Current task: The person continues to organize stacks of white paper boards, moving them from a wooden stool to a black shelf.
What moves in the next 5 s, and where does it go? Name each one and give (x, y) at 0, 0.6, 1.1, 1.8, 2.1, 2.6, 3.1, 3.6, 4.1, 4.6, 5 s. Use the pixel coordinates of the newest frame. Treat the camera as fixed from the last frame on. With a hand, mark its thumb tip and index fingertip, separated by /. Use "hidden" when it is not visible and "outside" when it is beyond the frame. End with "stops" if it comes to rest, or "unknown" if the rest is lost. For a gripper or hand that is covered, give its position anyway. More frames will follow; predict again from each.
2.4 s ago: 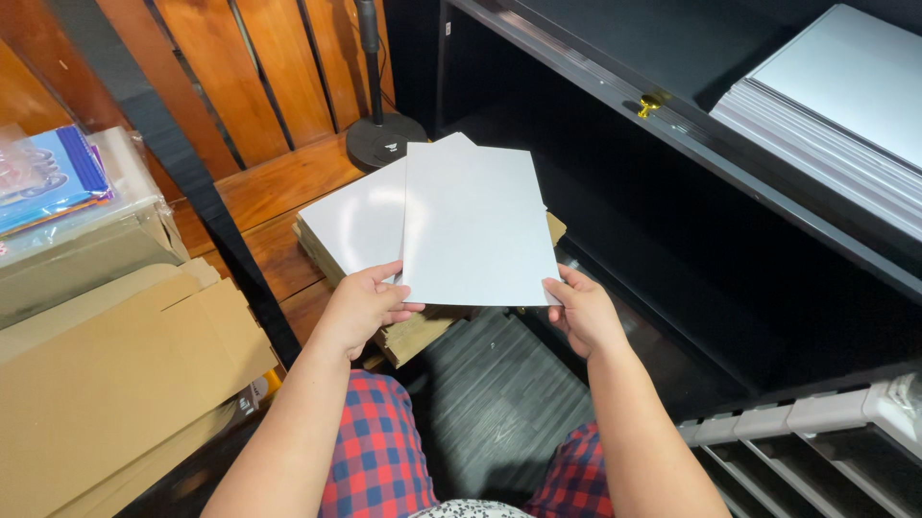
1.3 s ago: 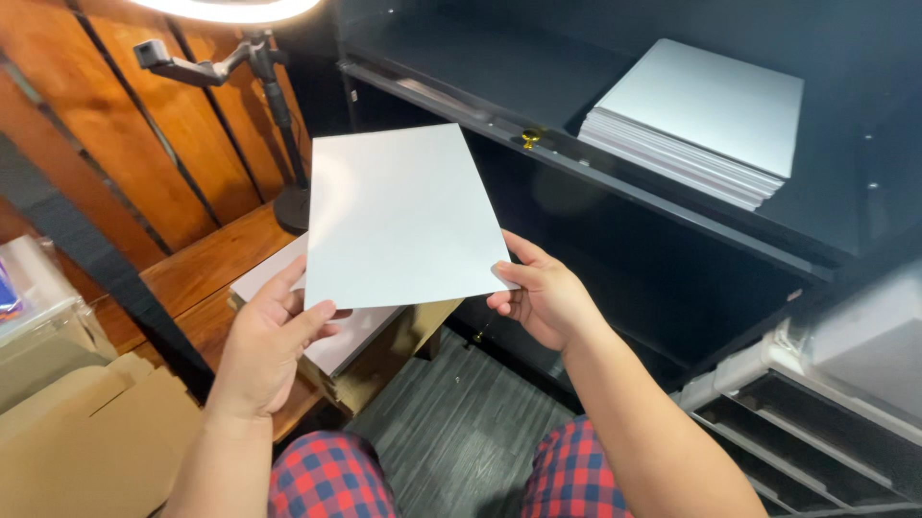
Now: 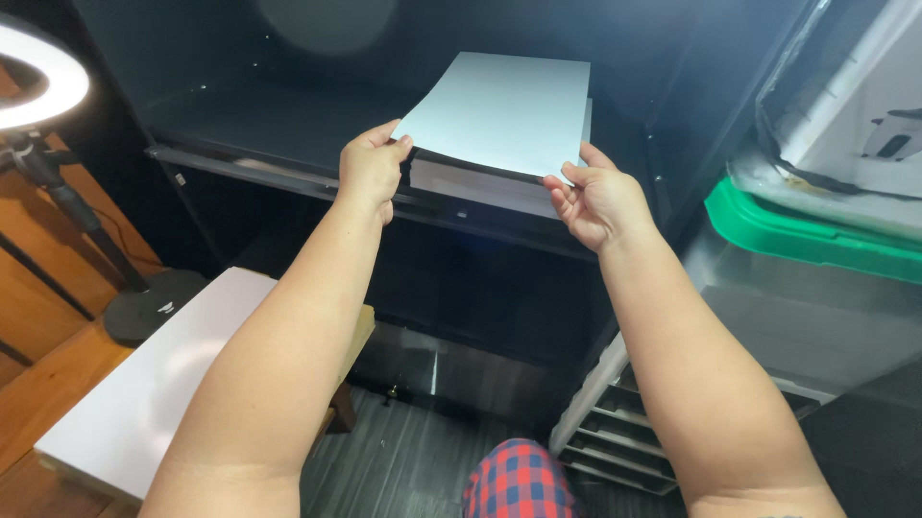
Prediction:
white paper board: (507, 112) (514, 122) (520, 126) (520, 130) stops
left hand: (413, 142)/(401, 128) (431, 147)/(421, 136) (436, 155)/(425, 147) (439, 161)/(425, 150) (438, 163)/(423, 153) (438, 174)/(430, 152) (453, 216)/(456, 170) (448, 247)/(452, 201) (257, 414)/(254, 402) (190, 480)/(188, 468) (183, 483)/(194, 467)
right hand: (566, 171)/(580, 151) (574, 164)/(587, 149) (573, 162)/(590, 148) (578, 178)/(595, 174) (580, 182)/(596, 176) (576, 205)/(570, 187) (559, 237)/(564, 191) (549, 243)/(565, 191) (522, 235)/(563, 190) (322, 390)/(314, 358) (251, 448)/(246, 416)

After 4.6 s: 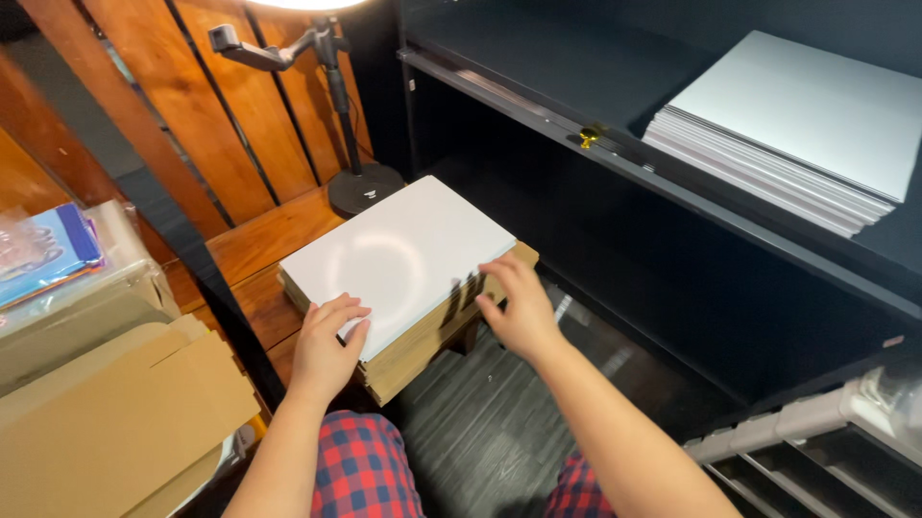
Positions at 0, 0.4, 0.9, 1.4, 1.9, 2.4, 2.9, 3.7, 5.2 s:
left hand: (368, 332)/(369, 323) (363, 332)/(373, 324) (363, 338)/(371, 328) (348, 314)/(349, 308) (305, 286)/(271, 260) (306, 285)/(285, 264) (309, 283)/(284, 259) (354, 347)/(349, 344) (350, 340)/(347, 340)
right hand: (481, 306)/(484, 276) (416, 328)/(417, 301) (415, 333)/(417, 302) (415, 334)/(419, 303) (416, 334)/(421, 302) (416, 333)/(421, 302) (415, 332)/(420, 300) (416, 341)/(419, 334) (361, 355)/(362, 370)

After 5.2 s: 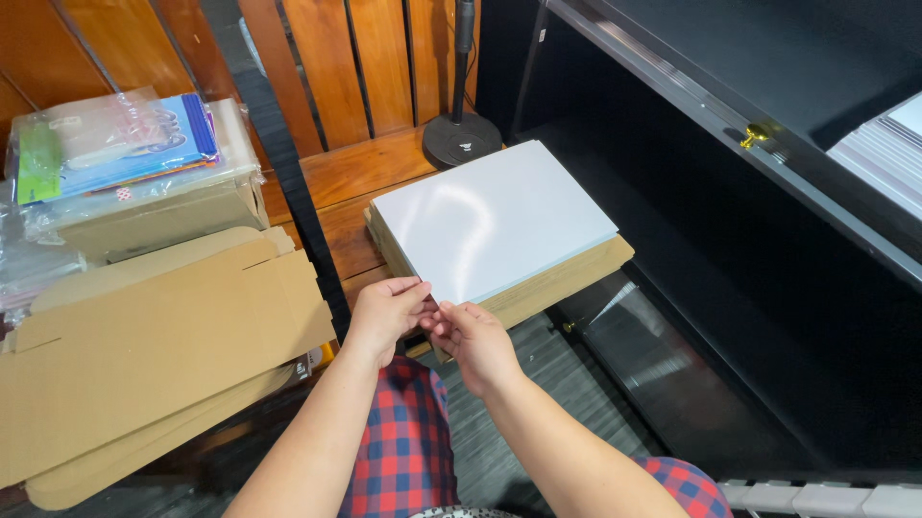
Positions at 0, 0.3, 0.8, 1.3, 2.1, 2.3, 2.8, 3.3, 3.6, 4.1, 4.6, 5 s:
white paper board: (496, 220) (496, 225) (507, 235) (515, 239) (532, 246) (534, 243) (537, 239) (590, 175) (672, 131) outside outside outside
left hand: (433, 291)/(426, 290) (432, 292)/(427, 291) (426, 284)/(421, 286) (418, 279)/(412, 271) (446, 306)/(439, 289) (450, 306)/(441, 282) (458, 300)/(452, 270) (472, 259)/(471, 203) (533, 229)/(536, 158) (757, 155)/(748, 103) (890, 110)/(878, 82) (921, 109)/(907, 87)
right hand: (442, 309)/(440, 323) (458, 326)/(457, 339) (513, 351)/(519, 368) (561, 353)/(564, 368) (590, 341)/(598, 324) (590, 340)/(600, 324) (594, 336)/(603, 311) (656, 304)/(660, 261) (758, 298)/(758, 240) outside outside outside

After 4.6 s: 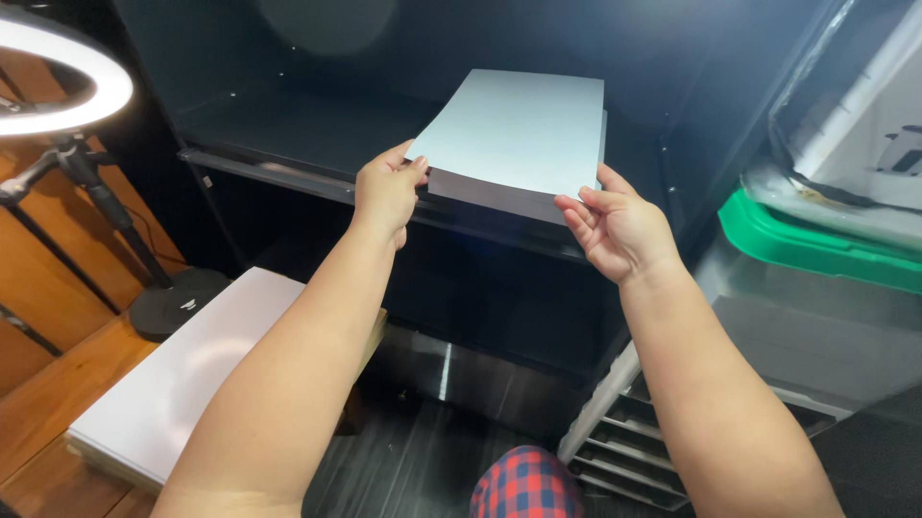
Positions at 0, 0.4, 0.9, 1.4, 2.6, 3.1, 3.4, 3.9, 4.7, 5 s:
white paper board: (520, 129) (531, 125) (532, 133) (534, 134) (534, 137) (534, 141) (505, 146) stops
left hand: (423, 165)/(413, 149) (443, 156)/(434, 145) (454, 160)/(447, 150) (457, 161)/(448, 152) (448, 166)/(440, 158) (437, 171)/(439, 162) (398, 261)/(394, 248) (174, 462)/(148, 447) (181, 488)/(127, 484) (187, 485)/(132, 481)
right hand: (585, 197)/(590, 173) (592, 183)/(602, 164) (597, 182)/(606, 163) (598, 180)/(607, 162) (592, 199)/(606, 190) (595, 213)/(604, 201) (541, 246)/(542, 239) (358, 367)/(356, 359) (280, 477)/(257, 432) (287, 479)/(259, 428)

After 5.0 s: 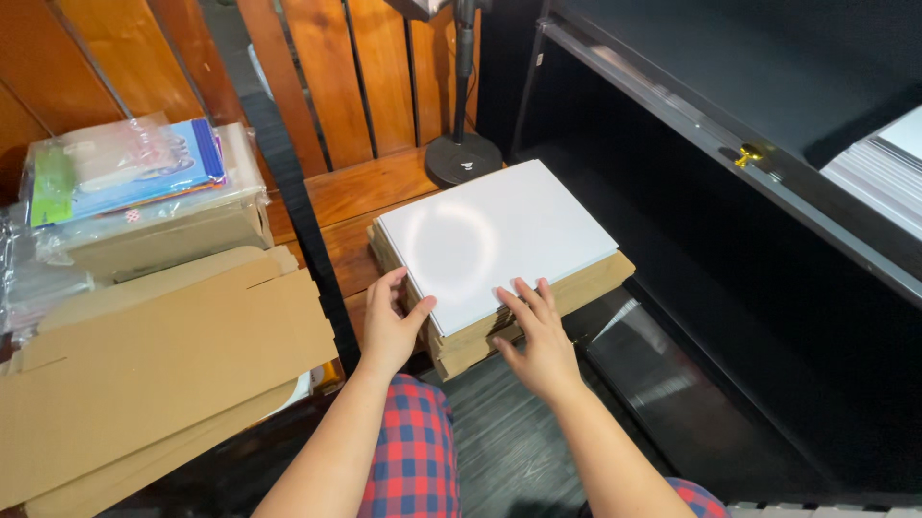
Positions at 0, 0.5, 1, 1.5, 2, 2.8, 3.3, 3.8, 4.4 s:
left hand: (434, 306)/(403, 279) (437, 306)/(405, 279) (421, 278)/(407, 272) (411, 241)/(392, 209) (414, 240)/(395, 207) (432, 301)/(411, 280) (450, 332)/(435, 304) (439, 341)/(434, 315) (449, 343)/(436, 313)
right hand: (497, 352)/(499, 299) (498, 350)/(501, 299) (500, 349)/(502, 299) (501, 349)/(504, 300) (500, 350)/(504, 300) (523, 330)/(525, 315) (464, 327)/(449, 333) (461, 317)/(458, 335) (468, 329)/(471, 347)

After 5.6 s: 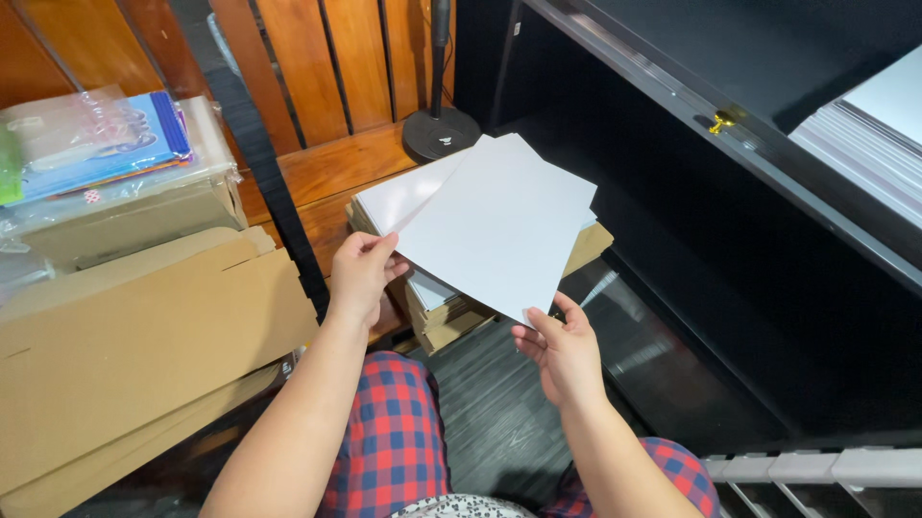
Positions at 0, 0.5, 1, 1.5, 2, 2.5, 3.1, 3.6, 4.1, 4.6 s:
white paper board: (500, 224) (512, 223) (520, 212) (540, 151) (659, 85) outside outside outside outside outside
left hand: (394, 244)/(391, 249) (434, 262)/(426, 250) (447, 267)/(438, 243) (443, 230)/(437, 181) (530, 172)/(526, 105) (752, 103)/(748, 72) (888, 91)/(881, 69) (873, 105)/(864, 88) (861, 115)/(847, 96) (854, 114)/(833, 101)
right hand: (531, 317)/(545, 301) (561, 313)/(574, 296) (578, 298)/(587, 277) (615, 259)/(613, 224) (750, 238)/(749, 186) outside outside outside outside outside

